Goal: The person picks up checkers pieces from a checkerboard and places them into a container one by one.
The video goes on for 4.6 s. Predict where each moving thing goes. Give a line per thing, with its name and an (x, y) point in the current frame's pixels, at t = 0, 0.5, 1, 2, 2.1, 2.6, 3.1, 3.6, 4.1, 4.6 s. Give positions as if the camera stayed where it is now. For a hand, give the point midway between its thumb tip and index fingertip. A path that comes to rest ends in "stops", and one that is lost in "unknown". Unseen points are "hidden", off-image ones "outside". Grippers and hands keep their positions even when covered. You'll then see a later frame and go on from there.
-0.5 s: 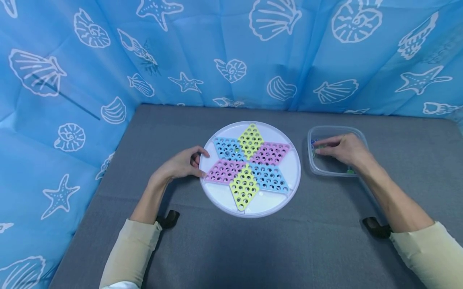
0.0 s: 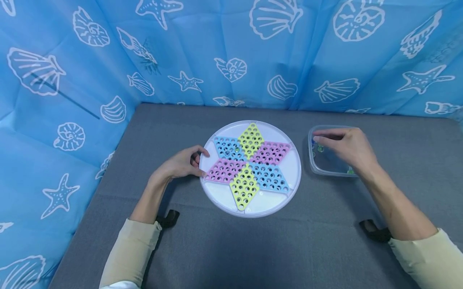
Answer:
right hand: (320, 136) (307, 135) (293, 137) (267, 139) (264, 140) (253, 145) (247, 148) (242, 149) stops

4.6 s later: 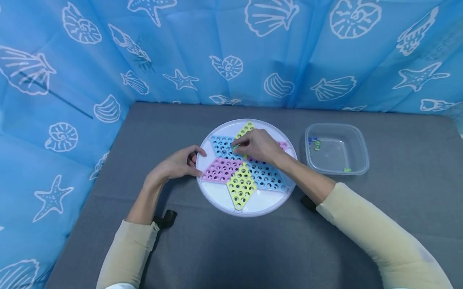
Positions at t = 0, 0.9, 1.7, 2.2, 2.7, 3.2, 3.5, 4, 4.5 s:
green glass marble: (234, 149) (253, 146) (275, 142) (291, 142) (319, 129) (322, 135) (318, 139) (316, 143) (314, 145)
right hand: (237, 149) (257, 148) (279, 142) (295, 143) (323, 128) (325, 132) (321, 136) (320, 140) (319, 146)

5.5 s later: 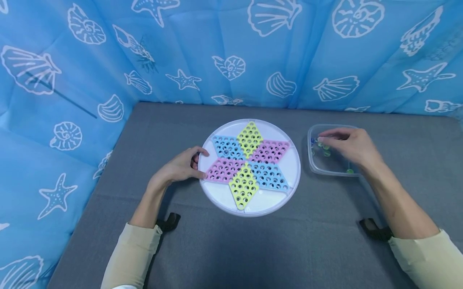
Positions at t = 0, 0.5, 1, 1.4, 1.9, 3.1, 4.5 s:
right hand: (324, 135) (319, 130) (302, 132) (282, 139) (260, 145) (236, 150) (229, 150)

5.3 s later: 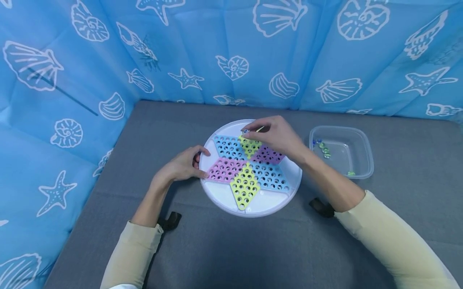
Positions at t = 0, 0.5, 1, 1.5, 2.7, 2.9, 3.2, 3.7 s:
blue glass marble: (245, 132) (263, 130) (281, 130) (301, 132) (319, 139) (317, 141) (318, 146) hidden
right hand: (249, 133) (265, 132) (284, 131) (302, 132) (322, 138) (322, 140) (322, 146) unknown

